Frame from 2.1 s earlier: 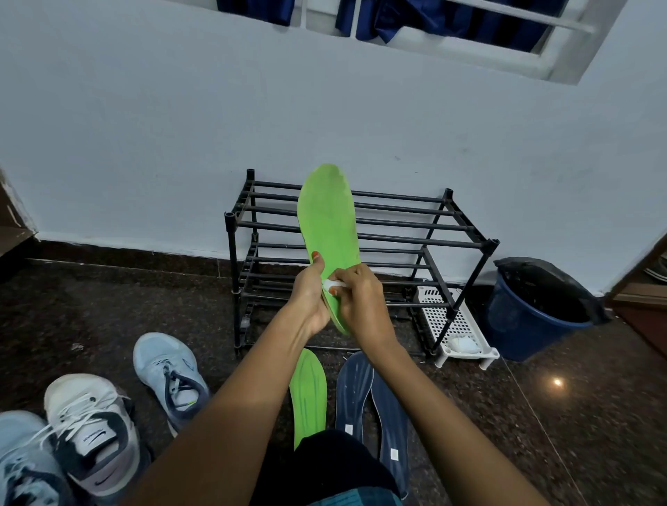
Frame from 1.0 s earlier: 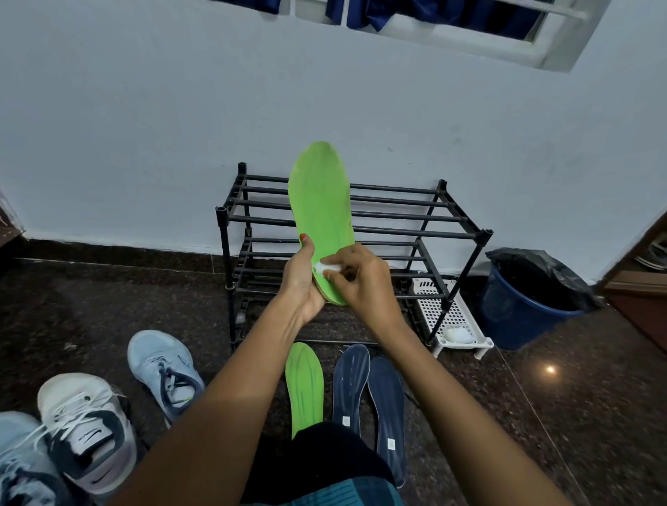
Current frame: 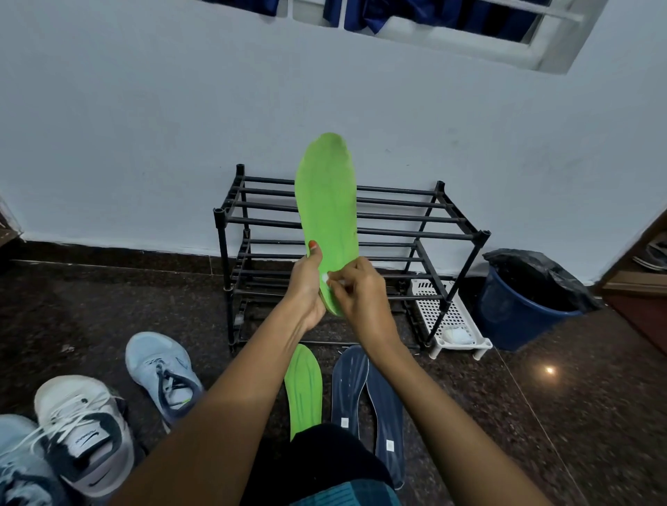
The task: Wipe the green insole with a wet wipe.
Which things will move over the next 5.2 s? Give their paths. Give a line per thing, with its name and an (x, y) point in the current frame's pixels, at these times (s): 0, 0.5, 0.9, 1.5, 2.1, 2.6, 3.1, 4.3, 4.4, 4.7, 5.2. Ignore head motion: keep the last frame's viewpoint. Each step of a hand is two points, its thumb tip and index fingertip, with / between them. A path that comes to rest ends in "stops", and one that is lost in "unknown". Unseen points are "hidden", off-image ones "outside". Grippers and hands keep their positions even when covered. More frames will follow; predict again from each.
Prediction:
green insole: (328, 217) (315, 215) (323, 219) (329, 222) (321, 213) (308, 230) (323, 232) (314, 231) (316, 232) (299, 230) (302, 218)
white wet wipe: (326, 278) (320, 290) (341, 247) (348, 245) (334, 247) (334, 259) (342, 246) (332, 278) (337, 266) (331, 282) (343, 287)
left hand: (315, 244)/(341, 250) (306, 238)/(327, 244) (323, 246)/(341, 246) (335, 254)/(344, 248) (329, 251)/(339, 242) (323, 246)/(334, 244) (329, 253)/(340, 249) (316, 250)/(325, 249) (321, 250)/(329, 249) (305, 245)/(312, 244) (325, 249)/(330, 249)
right hand: (331, 278)/(328, 275) (322, 293)/(317, 287) (344, 247)/(346, 244) (353, 245)/(353, 243) (342, 247)/(340, 242) (335, 262)/(330, 250) (347, 247)/(346, 244) (335, 278)/(333, 272) (341, 265)/(340, 259) (333, 284)/(332, 277) (341, 291)/(340, 281)

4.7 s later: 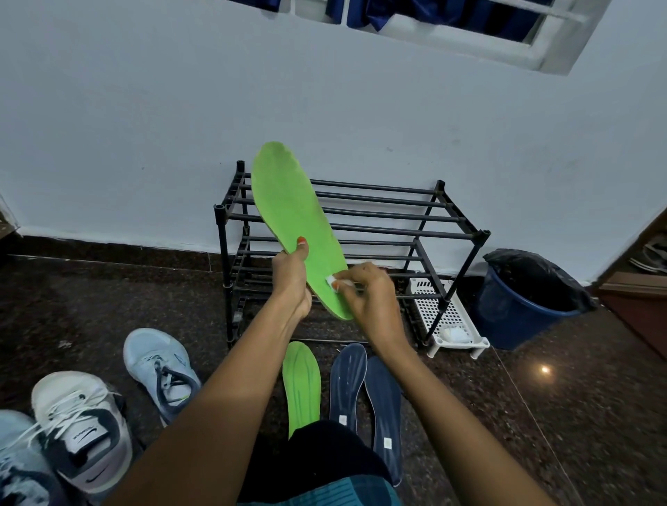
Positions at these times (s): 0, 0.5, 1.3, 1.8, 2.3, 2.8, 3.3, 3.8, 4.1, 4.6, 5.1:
green insole: (300, 227) (303, 216) (299, 208) (291, 207) (283, 209) (274, 210) (281, 213) (274, 202) (271, 200) (267, 199) (259, 196)
white wet wipe: (332, 280) (344, 285) (327, 268) (324, 270) (326, 282) (325, 274) (345, 261) (335, 275) (342, 263) (337, 268) (331, 274)
left hand: (307, 242)/(313, 242) (327, 247)/(331, 247) (319, 245)/(334, 245) (314, 241)/(328, 241) (307, 240)/(318, 242) (301, 238)/(312, 239) (333, 245)/(338, 240) (327, 257)/(322, 243) (330, 257)/(325, 245) (327, 254)/(323, 240) (323, 252)/(321, 241)
right hand: (335, 281)/(333, 275) (342, 288)/(341, 278) (329, 269)/(326, 263) (326, 270)/(324, 265) (326, 280)/(325, 273) (328, 275)/(324, 270) (347, 261)/(347, 257) (334, 274)/(336, 269) (345, 265)/(345, 260) (348, 267)/(342, 263) (348, 276)/(336, 268)

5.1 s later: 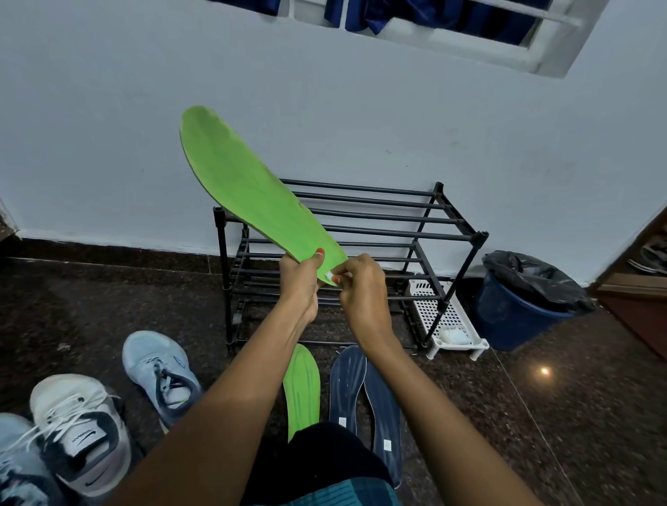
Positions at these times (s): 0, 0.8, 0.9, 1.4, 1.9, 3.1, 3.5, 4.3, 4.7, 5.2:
green insole: (258, 198) (267, 200) (264, 197) (271, 203) (271, 205) (261, 203) (262, 208) (264, 208) (273, 206) (286, 209)
white wet wipe: (330, 275) (340, 269) (337, 269) (338, 263) (336, 274) (328, 271) (319, 275) (321, 278) (333, 268) (341, 264)
left hand: (323, 253)/(320, 243) (326, 258)/(321, 244) (325, 257)/(318, 243) (333, 261)/(329, 249) (327, 259)/(324, 247) (319, 260)/(319, 252) (315, 262)/(314, 254) (319, 263)/(320, 257) (323, 265)/(321, 253) (333, 269)/(333, 257)
right hand: (347, 277)/(335, 269) (355, 277)/(344, 265) (352, 276)/(343, 264) (353, 266)/(343, 258) (348, 273)/(340, 270) (338, 270)/(332, 267) (330, 276)/(323, 273) (331, 278)/(326, 274) (342, 270)/(336, 264) (353, 267)/(346, 261)

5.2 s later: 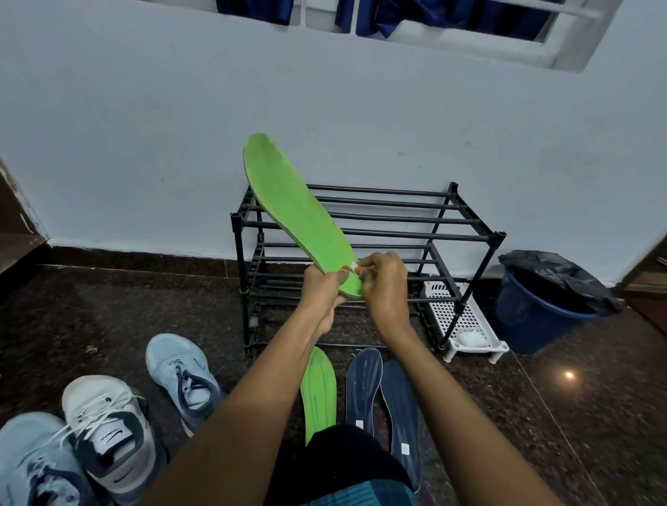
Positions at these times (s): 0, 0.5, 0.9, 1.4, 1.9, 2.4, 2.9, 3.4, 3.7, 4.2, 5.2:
green insole: (300, 214) (298, 213) (300, 234) (262, 338) (256, 369) (265, 375) (251, 387) stops
green insole: (319, 399) (319, 399) (319, 399) (319, 399) (319, 399) (319, 399) (319, 399) (319, 399) (320, 401) (342, 369) (379, 342)
white wet wipe: (355, 267) (346, 290) (354, 287) (320, 368) (318, 414) (326, 427) (337, 424) (342, 425) (341, 422) (364, 369) (384, 296)
left hand: (348, 272)/(347, 260) (341, 269)/(340, 262) (333, 290)/(330, 276) (284, 411)/(286, 392) (262, 476)/(257, 460) (261, 472)/(241, 459) (297, 436)/(284, 426) (314, 391)/(298, 391) (314, 398)/(305, 399) (333, 362)/(330, 354) (325, 244)/(365, 263)
right hand: (368, 269)/(361, 264) (348, 289)/(344, 287) (357, 287)/(353, 282) (322, 371)/(317, 368) (320, 417)/(316, 415) (327, 427)/(324, 424) (331, 426)/(332, 420) (337, 427)/(337, 421) (335, 424)/(336, 418) (359, 370)/(360, 365) (376, 294)/(377, 288)

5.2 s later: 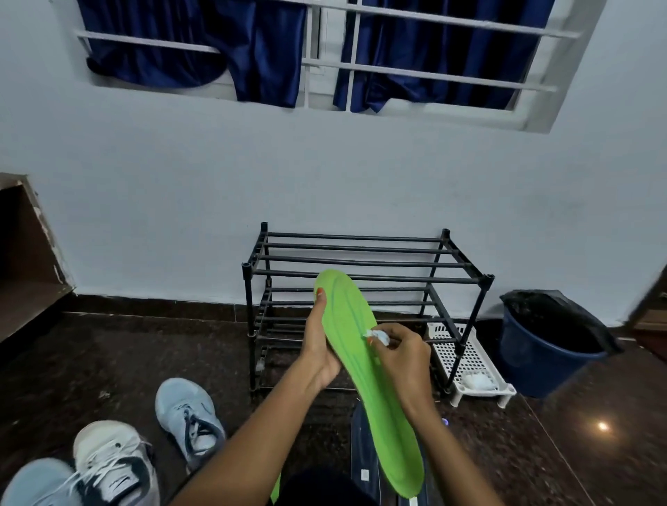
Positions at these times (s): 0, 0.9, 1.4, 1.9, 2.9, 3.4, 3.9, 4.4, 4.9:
green insole: (370, 378) (384, 386) (380, 396) (420, 367) (391, 402) (389, 399) (381, 401) (375, 398) (389, 395)
white wet wipe: (377, 336) (342, 300) (343, 300) (345, 305) (349, 316) (352, 322) (348, 326) (342, 321) (335, 293)
left hand: (323, 290)/(359, 306) (329, 284)/(367, 287) (337, 288)/(372, 294) (351, 295)/(378, 299) (339, 292)/(373, 309) (336, 291)/(370, 308) (332, 291)/(365, 308) (327, 289)/(357, 306) (333, 296)/(359, 299)
right hand: (370, 334)/(370, 329) (343, 304)/(337, 294) (347, 307)/(337, 300) (353, 292)/(349, 293) (352, 313)/(342, 312) (350, 321)/(346, 321) (347, 327)/(341, 331) (341, 324)/(335, 327) (341, 291)/(338, 288)

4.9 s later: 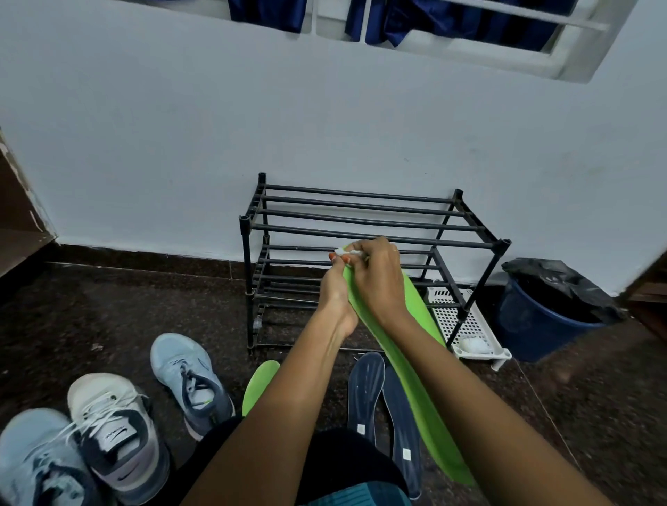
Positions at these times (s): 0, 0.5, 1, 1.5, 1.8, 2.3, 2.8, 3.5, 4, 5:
green insole: (403, 363) (394, 363) (392, 350) (365, 322) (367, 321) (380, 331) (375, 331) (370, 326) (374, 329) (395, 323)
white wet wipe: (345, 252) (353, 280) (382, 251) (363, 251) (360, 244) (367, 223) (363, 235) (358, 263) (361, 261) (375, 241)
left hand: (344, 256)/(372, 260) (336, 242)/(373, 263) (374, 263)/(387, 248) (351, 246)/(364, 242) (350, 247)/(365, 242) (361, 249)/(377, 245) (350, 250)/(361, 243) (348, 253)/(357, 240) (350, 257)/(359, 248) (351, 258)/(367, 252)
right hand: (352, 251)/(348, 248) (348, 291)/(343, 268) (381, 255)/(384, 249) (361, 255)/(361, 243) (360, 245)/(358, 240) (369, 223)/(365, 223) (367, 235)/(363, 233) (358, 263)/(355, 257) (364, 261)/(362, 254) (373, 241)/(370, 238)

